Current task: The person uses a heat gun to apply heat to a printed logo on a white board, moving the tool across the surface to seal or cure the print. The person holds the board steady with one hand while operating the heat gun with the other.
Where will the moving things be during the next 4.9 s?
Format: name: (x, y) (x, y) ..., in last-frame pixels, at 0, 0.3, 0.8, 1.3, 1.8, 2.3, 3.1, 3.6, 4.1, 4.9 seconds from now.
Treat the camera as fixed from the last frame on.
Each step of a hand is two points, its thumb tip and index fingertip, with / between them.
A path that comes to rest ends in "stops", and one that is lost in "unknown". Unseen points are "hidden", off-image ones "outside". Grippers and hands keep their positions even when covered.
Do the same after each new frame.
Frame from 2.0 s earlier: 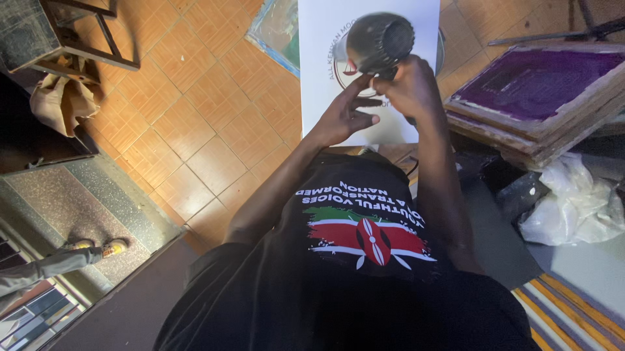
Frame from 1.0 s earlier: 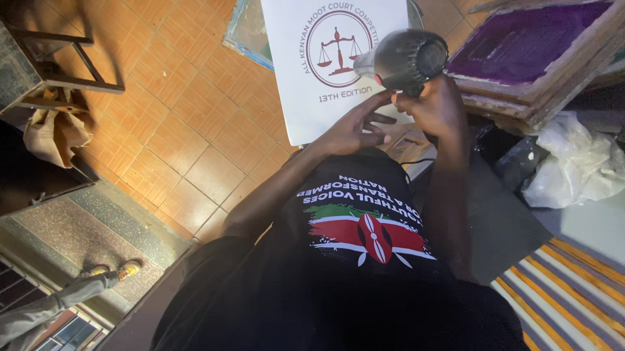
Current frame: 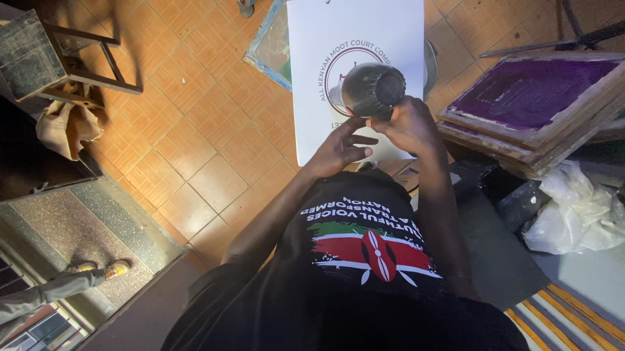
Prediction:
black hair dryer (heat gun): (370, 91) (399, 85) (384, 100) (388, 105) (488, 131) (550, 140) (452, 54) (385, 51) (399, 103) (452, 56)
left hand: (373, 152)/(373, 117) (391, 152)/(394, 112) (375, 169)/(376, 128) (371, 158)/(369, 122) (452, 154)/(459, 128) (519, 182)/(516, 160) (471, 116)/(444, 75) (393, 121)/(378, 79) (407, 171)/(397, 126) (440, 132)/(435, 84)
right hand: (369, 113)/(387, 122) (390, 113)/(408, 125) (376, 126)/(380, 123) (363, 137)/(372, 113) (448, 151)/(485, 105) (491, 155)/(505, 148) (439, 92)/(443, 85) (382, 91)/(383, 82) (392, 131)/(416, 149) (433, 92)/(438, 92)

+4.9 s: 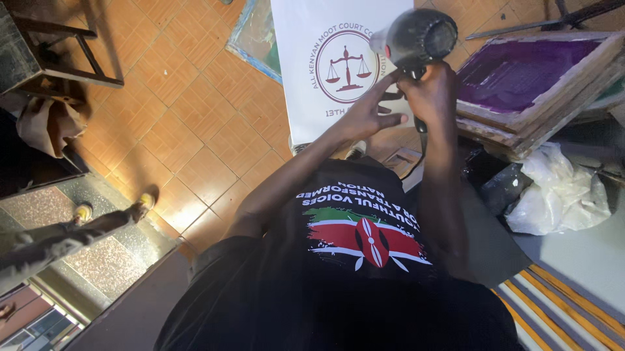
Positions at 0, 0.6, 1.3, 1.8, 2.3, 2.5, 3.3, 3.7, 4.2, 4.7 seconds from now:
black hair dryer (heat gun): (418, 39) (381, 54) (384, 81) (385, 52) (403, 79) (379, 75) (390, 97) (367, 52) (381, 86) (411, 95)
left hand: (408, 117)/(403, 68) (386, 132)/(376, 81) (383, 154)/(382, 107) (386, 131)/(378, 79) (389, 157)/(395, 105) (377, 152)/(375, 100) (379, 171)/(382, 121) (374, 128)/(362, 75) (369, 162)/(372, 110) (397, 167)/(402, 119)
right hand: (400, 77)/(406, 77) (377, 90)/(383, 86) (379, 111)/(401, 127) (384, 91)/(383, 85) (399, 112)/(404, 110) (370, 107)/(377, 97) (386, 128)/(391, 137) (364, 83)/(369, 80) (378, 117)/(381, 113) (407, 129)/(414, 137)

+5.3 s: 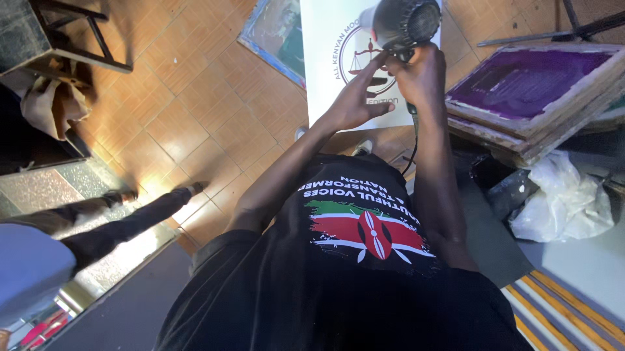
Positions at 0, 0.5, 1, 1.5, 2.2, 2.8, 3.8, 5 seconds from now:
black hair dryer (heat gun): (404, 23) (380, 77) (442, 63) (364, 33) (425, 88) (507, 111) (434, 90) (451, 42)
left hand: (395, 106)/(386, 49) (374, 149)/(375, 105) (414, 144)/(420, 92) (368, 105)/(345, 67) (390, 94)/(401, 90) (480, 113)/(486, 99) (445, 153)/(438, 111) (439, 120)/(438, 67)
right hand: (386, 55)/(390, 54) (372, 100)/(394, 116) (425, 92)/(430, 95) (352, 71)/(358, 67) (401, 114)/(414, 101) (458, 126)/(473, 110) (414, 104)/(442, 122) (436, 78)/(435, 74)

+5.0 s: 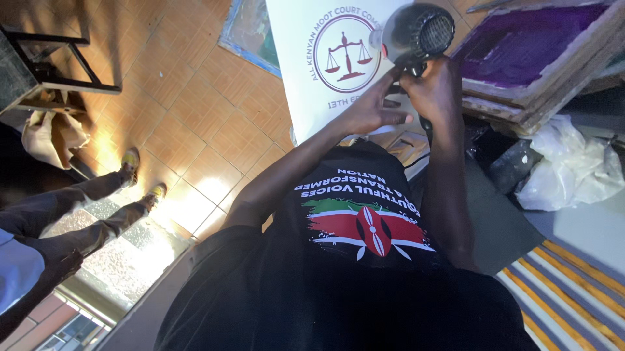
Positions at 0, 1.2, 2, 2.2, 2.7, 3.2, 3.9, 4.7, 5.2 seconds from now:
black hair dryer (heat gun): (415, 35) (393, 74) (394, 36) (408, 54) (384, 25) (391, 61) (366, 58) (438, 35) (380, 12)
left hand: (413, 118)/(407, 61) (396, 158)/(397, 101) (397, 122)/(388, 61) (407, 139)/(409, 86) (392, 103)/(379, 50) (398, 145)/(392, 88) (381, 134)/(370, 90) (429, 120)/(425, 62) (395, 95)/(375, 39)
right hand: (405, 74)/(404, 70) (389, 107)/(396, 106) (382, 74)/(390, 76) (400, 90)/(400, 78) (378, 60)/(370, 51) (382, 94)/(386, 77) (362, 85)/(379, 95) (423, 78)/(423, 70) (377, 53)/(377, 44)

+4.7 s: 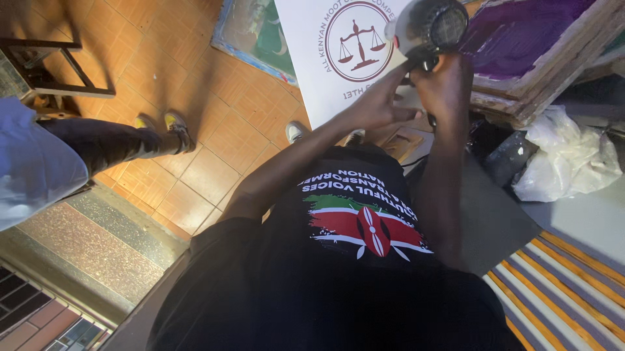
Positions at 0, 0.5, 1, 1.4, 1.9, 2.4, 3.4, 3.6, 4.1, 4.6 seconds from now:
black hair dryer (heat gun): (429, 27) (370, 5) (378, 70) (424, 53) (384, 13) (385, 42) (372, 43) (378, 30) (395, 60) (359, 58)
left hand: (422, 113)/(416, 55) (388, 88)/(366, 32) (390, 151)/(381, 96) (414, 135)/(413, 81) (393, 94)/(374, 38) (392, 125)/(380, 71) (374, 118)/(348, 67) (381, 111)/(350, 55) (342, 93)/(331, 65) (324, 96)/(312, 70)
right hand: (415, 71)/(415, 63) (368, 47)/(368, 37) (379, 105)/(383, 97) (424, 99)/(420, 87) (379, 50)/(380, 46) (386, 83)/(389, 75) (367, 79)/(375, 74) (366, 66)/(378, 65) (388, 99)/(398, 89) (349, 92)/(370, 79)

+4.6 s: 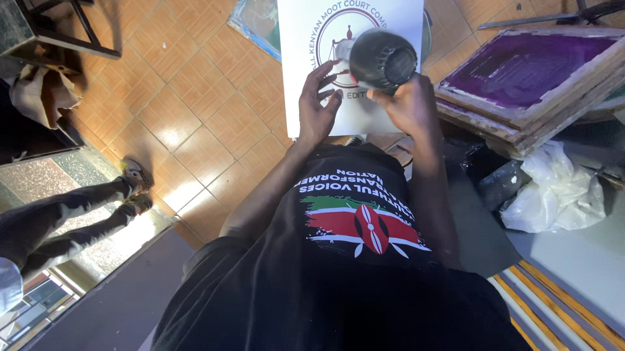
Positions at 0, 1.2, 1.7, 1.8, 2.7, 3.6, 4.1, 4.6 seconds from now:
black hair dryer (heat gun): (380, 59) (367, 68) (411, 35) (397, 23) (387, 68) (460, 92) (511, 108) (487, 89)
left hand: (338, 91)/(331, 63) (322, 90)/(322, 83) (322, 89)/(325, 80) (317, 90)/(319, 81) (340, 88)/(335, 66) (432, 102)/(435, 51) (484, 119)/(486, 62) (457, 130)/(443, 68)
right hand: (364, 91)/(386, 82) (355, 96)/(378, 114) (386, 67)/(395, 65) (373, 55)/(381, 59) (368, 94)/(374, 83) (421, 106)/(434, 89) (472, 114)/(480, 100) (454, 107)/(470, 97)

